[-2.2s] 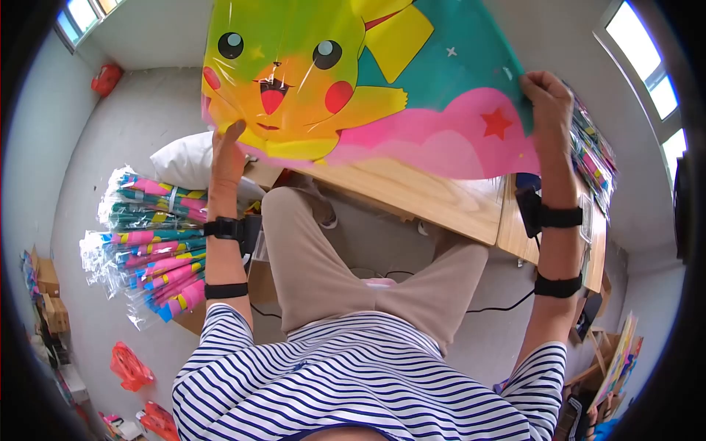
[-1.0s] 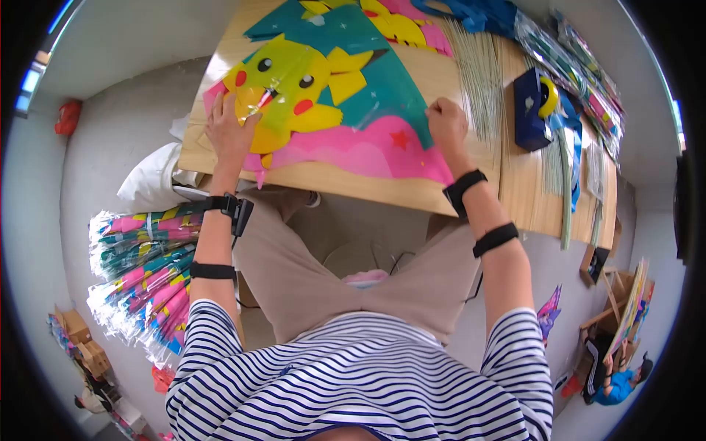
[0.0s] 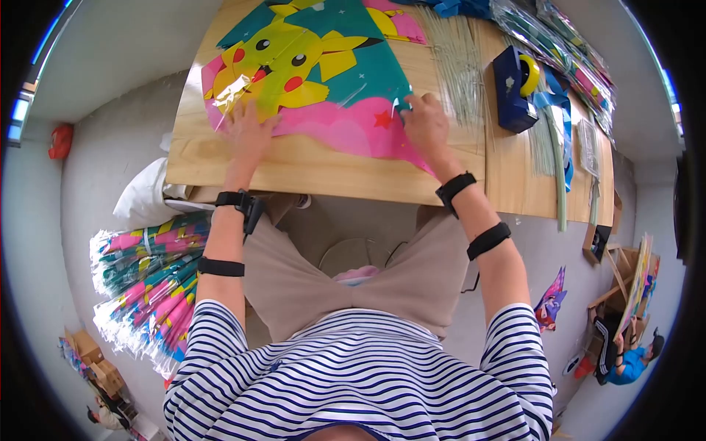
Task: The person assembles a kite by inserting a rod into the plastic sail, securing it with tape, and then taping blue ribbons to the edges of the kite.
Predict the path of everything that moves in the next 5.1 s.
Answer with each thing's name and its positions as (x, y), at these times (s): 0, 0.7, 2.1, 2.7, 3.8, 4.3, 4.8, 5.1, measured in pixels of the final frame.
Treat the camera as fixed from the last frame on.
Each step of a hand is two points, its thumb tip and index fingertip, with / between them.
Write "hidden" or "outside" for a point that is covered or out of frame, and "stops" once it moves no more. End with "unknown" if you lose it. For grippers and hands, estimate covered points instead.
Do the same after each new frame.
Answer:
blue ribbon: hidden hidden hidden hidden (379, 203) (387, 235) (396, 237) (390, 235)
blue ribbon: hidden hidden hidden hidden (372, 189) (279, 113) (250, 87) (248, 115)
left hand: (275, 119)/(253, 99) (336, 187)/(337, 154) (338, 184)/(338, 154) (337, 186)/(337, 154) (363, 202)/(364, 198) (238, 18)/(238, 17) (294, 36)/(290, 29) (367, 201)/(368, 210)
right hand: (406, 113)/(409, 105) (489, 135)/(489, 134) outside (442, 16)/(452, 18) (362, 210)/(373, 201) (400, 269)/(408, 263) (395, 248)/(391, 235) (384, 243)/(381, 222)

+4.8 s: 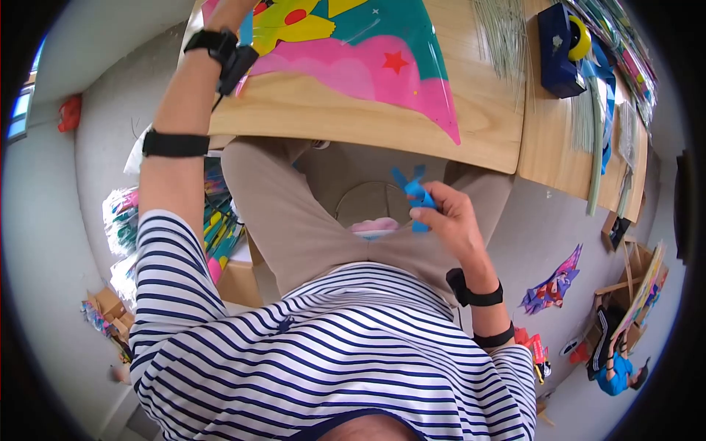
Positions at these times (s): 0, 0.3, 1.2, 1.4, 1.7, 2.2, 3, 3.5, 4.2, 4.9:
blue ribbon: (417, 198) (410, 199) (418, 207) (410, 203) (405, 198) (429, 190) (437, 164) (444, 151) (445, 156) (444, 137)
blue ribbon: (247, 28) (242, 59) stops
left hand: outside (385, 157)/(386, 165) (379, 172)/(423, 203) (409, 183)/(416, 175) (414, 190)/(412, 187) (413, 192)/(413, 183) (426, 186)/(421, 169) (426, 178)/(448, 155) (431, 171)/(446, 149) (423, 169)/(448, 145)
right hand: (415, 210)/(411, 195) (402, 208)/(400, 183) (412, 245)/(408, 203) (407, 247)/(400, 213) (422, 222)/(419, 203) (444, 200)/(432, 184) (441, 147)/(436, 142) (448, 147)/(439, 156) (446, 162)/(439, 165) (509, 149)/(513, 148)

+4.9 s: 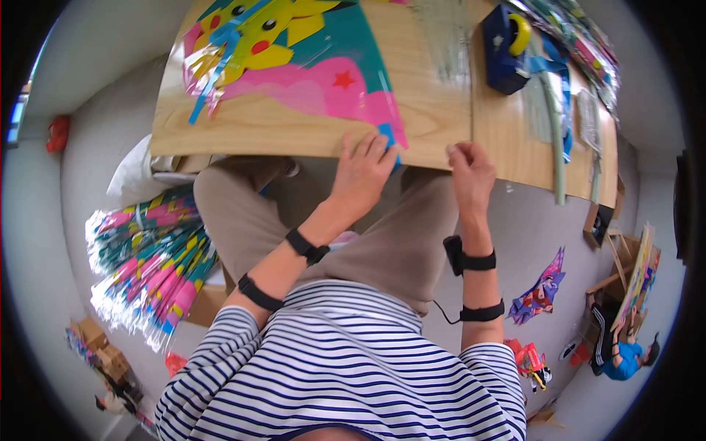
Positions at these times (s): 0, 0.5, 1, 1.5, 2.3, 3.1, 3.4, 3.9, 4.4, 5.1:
right hand: (455, 145)/(460, 144) (525, 59)/(526, 66) (525, 84)/(518, 87) (516, 82)/(514, 86) (452, 90)/(450, 90) (380, 112)/(382, 114) (382, 112)/(382, 115) (381, 113)/(380, 116) (381, 109)/(383, 106) (383, 109)/(398, 105)

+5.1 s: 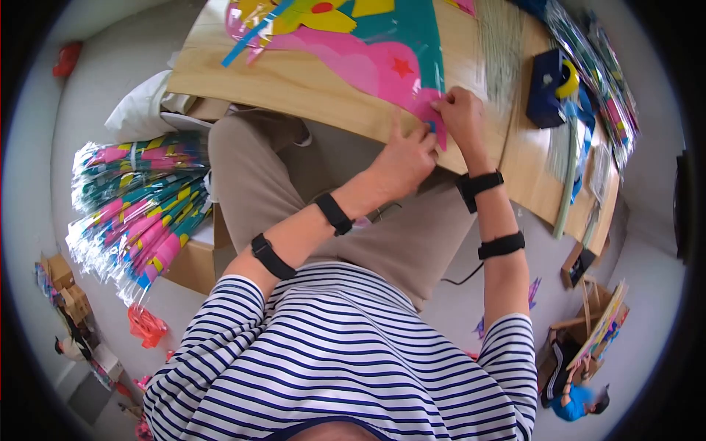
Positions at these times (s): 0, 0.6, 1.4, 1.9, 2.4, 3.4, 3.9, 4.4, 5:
Pikachu plastic kite sail: (351, 26) (335, 7) (409, 38) (414, 49) (431, 49) (424, 45) (426, 54) (424, 55) (423, 61)
blue ribbon: (431, 128) (464, 170) stops
blue ribbon: (258, 28) (258, 28) (258, 28) (393, 71) (420, 75) (468, 72) (488, 66) (481, 69) (413, 36)
left hand: (418, 164)/(427, 153) (335, 84)/(336, 58) (416, 146)/(421, 116) (333, 67)/(327, 51) (370, 63)/(363, 54) (294, 19)/(282, 1) (277, 73)/(279, 60) (253, 86)/(254, 68) (332, 117)/(326, 78)
right hand: (433, 107)/(447, 108) (432, 112)/(447, 107) (478, 31)/(489, 22) (410, 87)/(420, 75) (422, 84)/(426, 78) (471, 91)/(473, 87) (508, 88)/(512, 91) (507, 91)/(511, 90) (467, 78)/(464, 81)

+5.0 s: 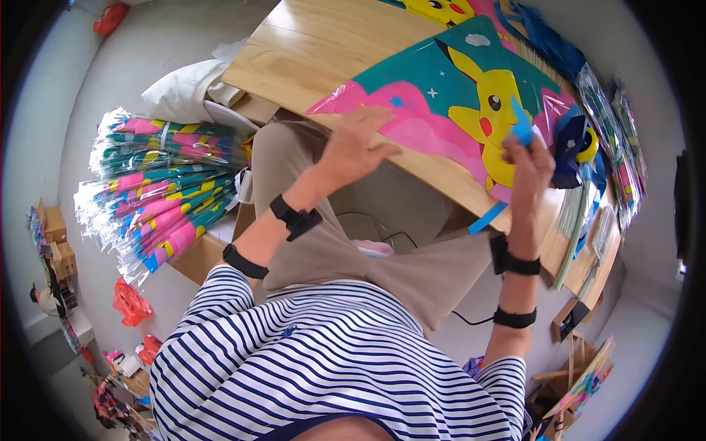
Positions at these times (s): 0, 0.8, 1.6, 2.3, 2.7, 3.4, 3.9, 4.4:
blue ribbon: (522, 127) (344, 176) (330, 164) (326, 150) (317, 133) (316, 127) (326, 114) (328, 114)
left hand: (393, 150)/(395, 113) (339, 207)/(358, 188) (336, 182)/(346, 192) (327, 143)/(330, 146) (319, 134)/(316, 137) (307, 134)/(304, 129) (317, 142)/(326, 115) (317, 141)/(327, 116)
right hand: (512, 140)/(509, 141) (344, 178)/(356, 187) (353, 192)/(349, 183) (320, 181)/(325, 183) (337, 162)/(342, 146) (328, 148)/(330, 115) stops

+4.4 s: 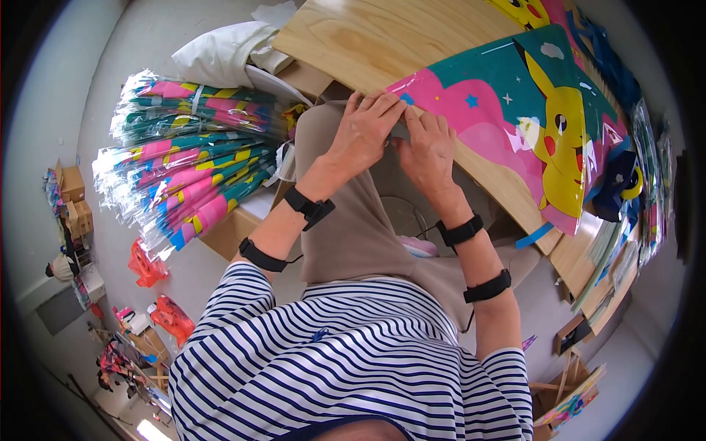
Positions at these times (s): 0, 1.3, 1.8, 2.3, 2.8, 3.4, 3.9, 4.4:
blue ribbon: (404, 105) (401, 105) (401, 105) (401, 130) (419, 140) (425, 146) stops
right hand: (401, 140)/(406, 108) (405, 136)/(415, 105) (403, 134)/(408, 100) (523, 147)/(538, 134) (627, 210)/(623, 211) (616, 219)/(614, 217) (614, 234)/(605, 224) (609, 223)/(607, 219)

